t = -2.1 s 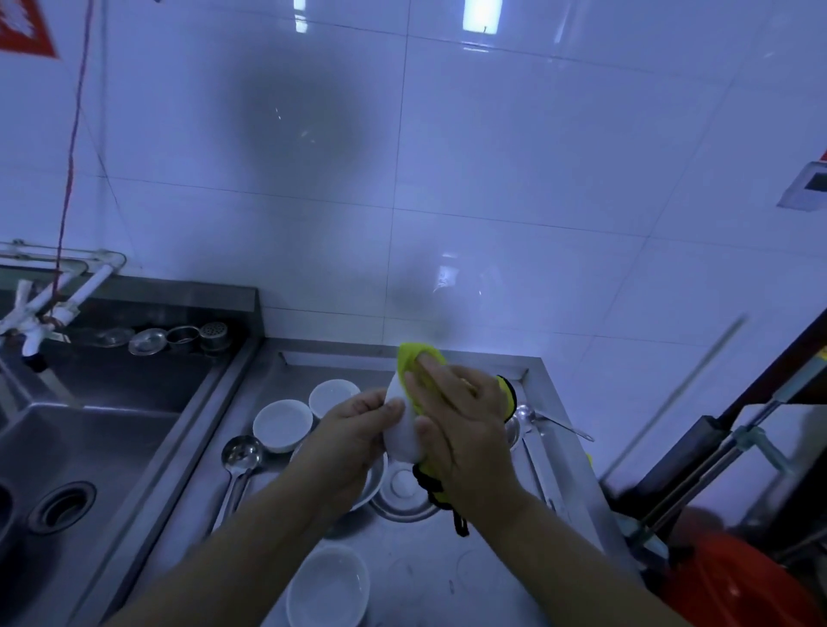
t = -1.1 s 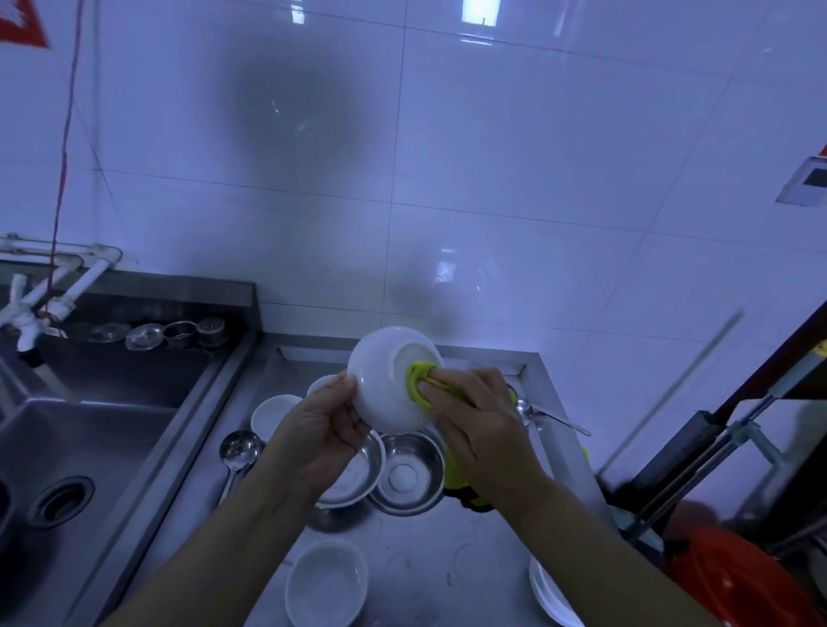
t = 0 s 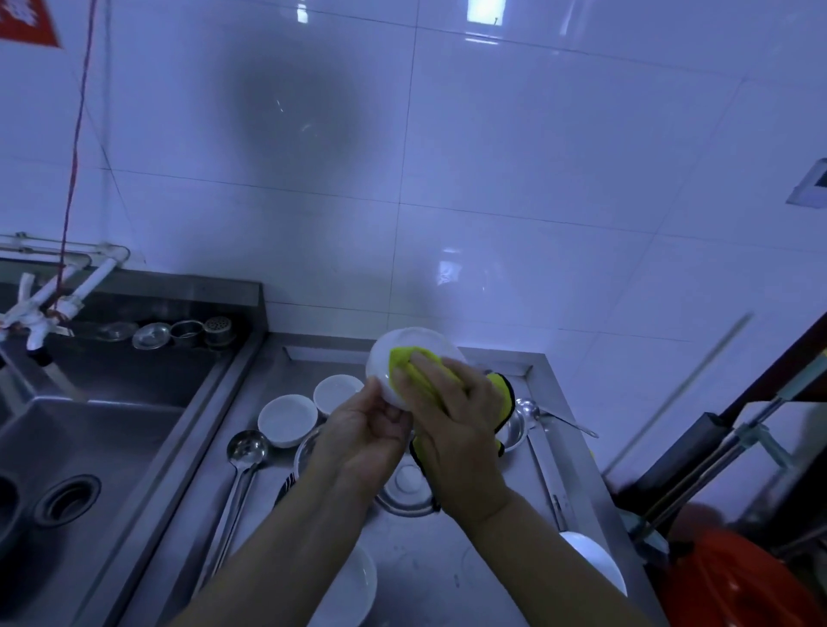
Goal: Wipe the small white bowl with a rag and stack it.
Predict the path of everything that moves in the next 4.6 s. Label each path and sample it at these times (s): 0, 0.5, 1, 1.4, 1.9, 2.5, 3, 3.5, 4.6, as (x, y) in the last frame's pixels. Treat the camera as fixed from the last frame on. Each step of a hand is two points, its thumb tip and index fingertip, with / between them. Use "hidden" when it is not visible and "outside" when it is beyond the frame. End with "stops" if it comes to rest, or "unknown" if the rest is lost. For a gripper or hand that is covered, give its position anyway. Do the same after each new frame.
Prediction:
yellow rag with black trim: (446, 394) (469, 448) (557, 467) (613, 497) (578, 500) (483, 504) (395, 524) (286, 544) (227, 425)
small white bowl: (411, 367) (431, 398) (495, 465) (476, 571) (481, 584) (468, 596) stops
small white bowl: (346, 588) (346, 588) (346, 588) (346, 588) (346, 588) (335, 586) (293, 528) (222, 472) (202, 436)
left hand: (384, 374)/(405, 369) (388, 394)/(407, 386) (475, 461)/(483, 471) outside outside (303, 594)/(290, 601) (278, 545)/(265, 523) (203, 491)/(186, 459) (197, 392)/(241, 386)
right hand: (419, 387)/(404, 360) (485, 379)/(470, 349) (548, 395)/(526, 383) (626, 438)/(604, 418) (580, 440)/(562, 421) (483, 439)/(463, 425) (409, 452)/(386, 435) (304, 459)/(310, 459) (220, 470)/(216, 465)

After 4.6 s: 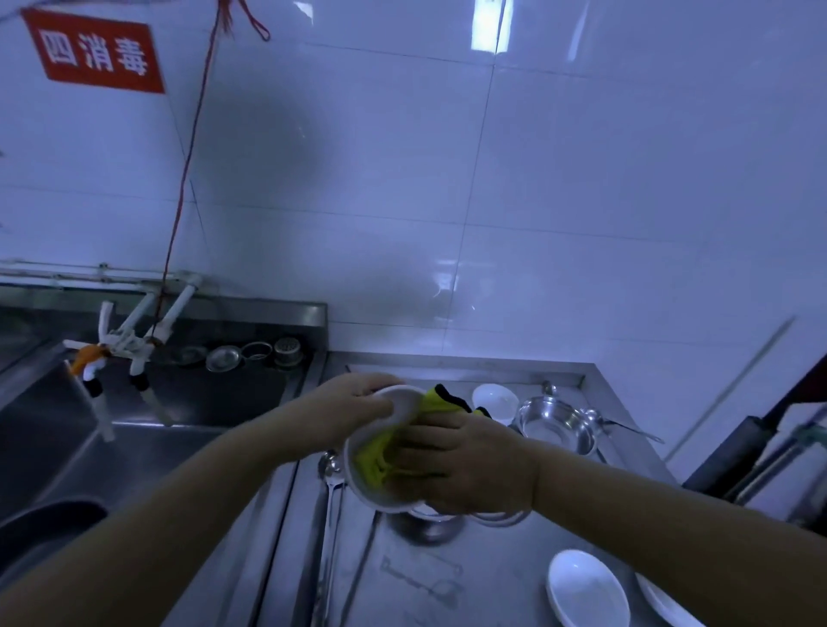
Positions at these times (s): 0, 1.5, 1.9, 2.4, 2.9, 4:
yellow rag with black trim: (403, 437) (422, 412) (422, 421) (432, 398) (436, 392) (471, 411)
small white bowl: (386, 447) (406, 398) (409, 410) (419, 380) (419, 372) (427, 413)
left hand: (393, 407)/(423, 400) (394, 380)/(415, 355) (397, 387)/(427, 361) (393, 361)/(410, 340) (400, 371)/(408, 350) (409, 430)/(411, 431)
right hand: (410, 478)/(397, 475) (406, 429)/(393, 430) (415, 440)/(398, 438) (396, 424)/(382, 408) (394, 415)/(383, 394) (458, 408)/(480, 357)

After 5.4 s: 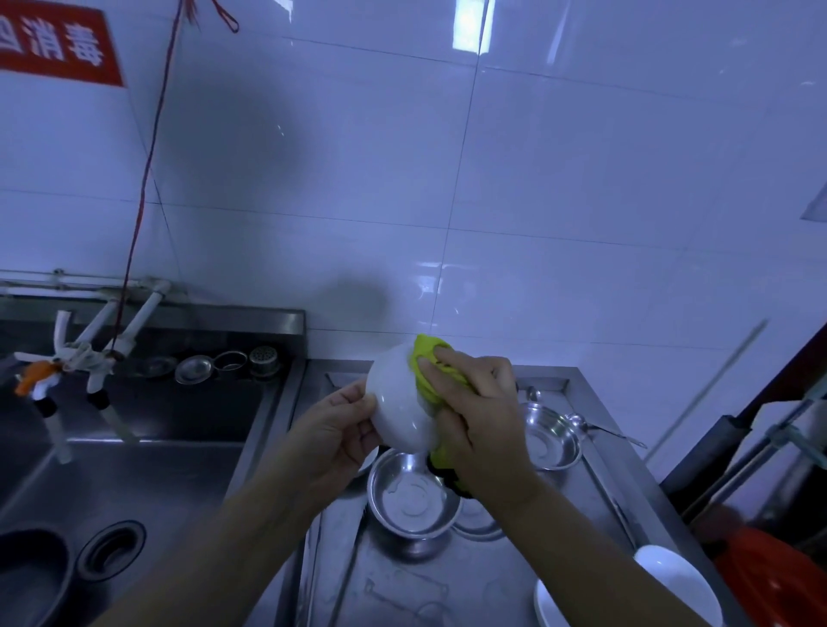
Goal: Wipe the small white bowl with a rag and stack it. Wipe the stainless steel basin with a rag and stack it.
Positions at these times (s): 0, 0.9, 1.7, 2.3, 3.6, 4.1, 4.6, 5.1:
yellow rag with black trim: (437, 394) (430, 406) (534, 477) (715, 567) (583, 513) (505, 528) (365, 395) (284, 432)
small white bowl: (404, 398) (395, 381) (495, 453) (597, 577) (575, 585) stops
stainless steel basin: (415, 493) (415, 493) (415, 493) (415, 493) (415, 487) (360, 459) (331, 405) (320, 369)
left hand: (377, 398)/(397, 383) (383, 387)/(401, 380) (462, 456)/(488, 447) (581, 608)/(590, 594) (412, 528)/(411, 518) (315, 491)/(311, 455) (265, 425)/(284, 411) (238, 400)/(262, 400)
right hand: (448, 392)/(420, 360) (433, 427)/(408, 390) (513, 405)/(488, 395) (700, 494)/(684, 473) (565, 456)/(552, 444) (483, 462)/(470, 448) (341, 419)/(349, 395) (265, 474)/(251, 420)

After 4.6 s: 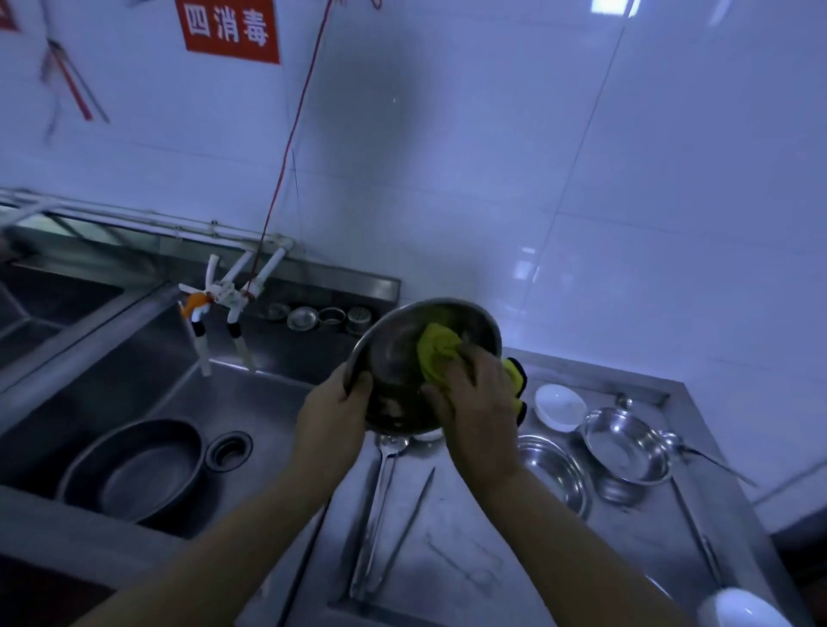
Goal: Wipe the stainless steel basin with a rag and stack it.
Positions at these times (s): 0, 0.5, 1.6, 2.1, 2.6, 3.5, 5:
yellow rag with black trim: (455, 362) (381, 379) (403, 344) (425, 343) (436, 365) (424, 335) (459, 327)
stainless steel basin: (421, 366) (412, 331) (424, 298) (429, 299) (406, 335) (430, 294) (402, 341)
left hand: (367, 370)/(384, 362) (347, 345)/(366, 349) (380, 320)/(388, 293) (385, 309)/(397, 269) (364, 313)/(397, 293) (389, 324)/(394, 276) (378, 295)/(401, 279)
right hand: (431, 378)/(440, 359) (361, 412)/(356, 364) (380, 348)/(377, 326) (409, 347)/(403, 336) (427, 370)/(415, 362) (406, 338)/(400, 326) (449, 352)/(430, 327)

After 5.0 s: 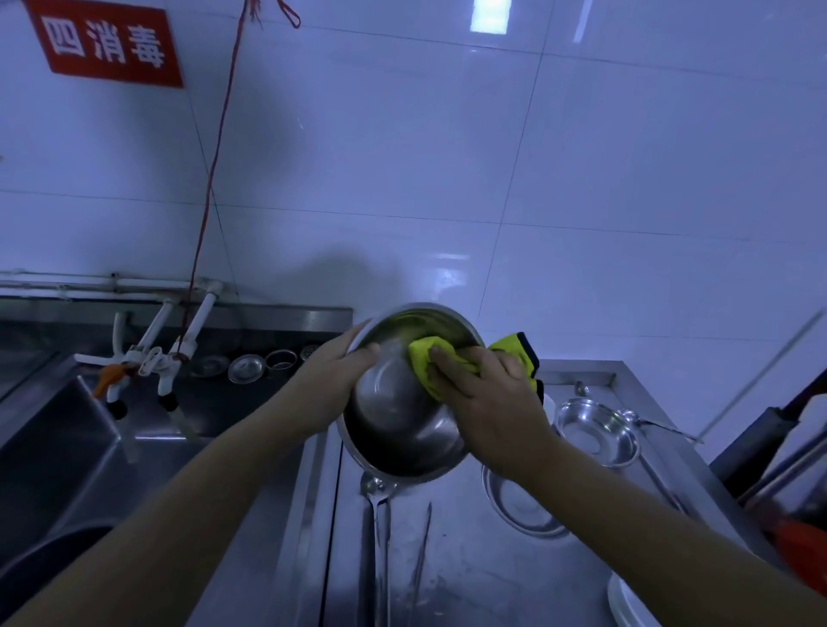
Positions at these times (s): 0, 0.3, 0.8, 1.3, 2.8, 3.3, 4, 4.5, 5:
yellow rag with black trim: (463, 362) (406, 432) (466, 419) (491, 408) (462, 350) (470, 369) (433, 406) (485, 422) (522, 465)
stainless steel basin: (412, 392) (425, 370) (425, 395) (413, 413) (412, 371) (417, 366) (411, 373) (411, 357) (396, 360)
left hand: (381, 346)/(407, 325) (374, 343)/(399, 326) (377, 412)/(345, 333) (373, 411)/(382, 426) (357, 353)/(396, 356) (359, 355)/(403, 354) (361, 362)/(396, 363) (351, 330)/(388, 330) (391, 368)/(395, 365)
right hand: (458, 391)/(431, 367) (369, 469)/(372, 415) (465, 446)/(449, 445) (457, 411)/(479, 354) (457, 374)/(432, 333) (470, 359)/(446, 321) (428, 420)/(395, 399) (496, 383)/(474, 338) (525, 422)/(516, 387)

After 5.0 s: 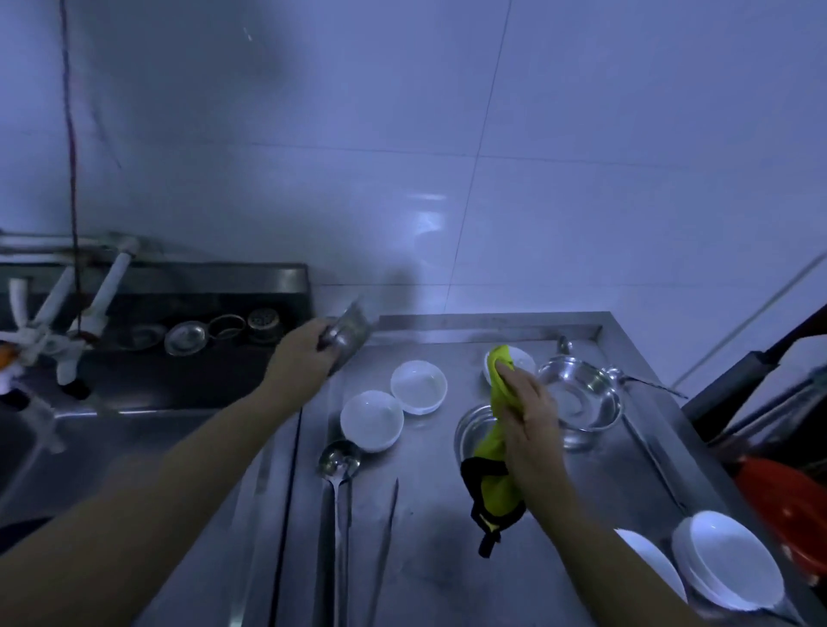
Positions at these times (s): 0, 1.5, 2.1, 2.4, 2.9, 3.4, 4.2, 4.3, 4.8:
yellow rag with black trim: (494, 459) (499, 425) (515, 447) (520, 462) (494, 503) (427, 441) (412, 451) (405, 447) (410, 422)
stainless steel basin: (346, 335) (372, 352) (372, 352) (372, 352) (372, 352) (372, 352) hidden hidden hidden
small white bowl: (419, 387) (419, 387) (430, 413) (441, 423) (396, 451) (371, 422) (393, 398) (391, 386) (387, 373)
left hand: (338, 347)/(343, 343) (425, 446)/(434, 430) (439, 424)/(433, 435) (449, 444)/(443, 434) (399, 490)/(380, 444) (353, 490)/(331, 449) (352, 444)/(365, 405) (348, 434)/(352, 393) (346, 424)/(354, 366)
right hand: (500, 407)/(490, 366) (494, 399)/(493, 365) (511, 414)/(505, 383) (516, 425)/(513, 392) (490, 476)/(483, 452) (385, 474)/(372, 439) (369, 479)/(358, 464) (352, 475)/(339, 446) (364, 453)/(351, 444)

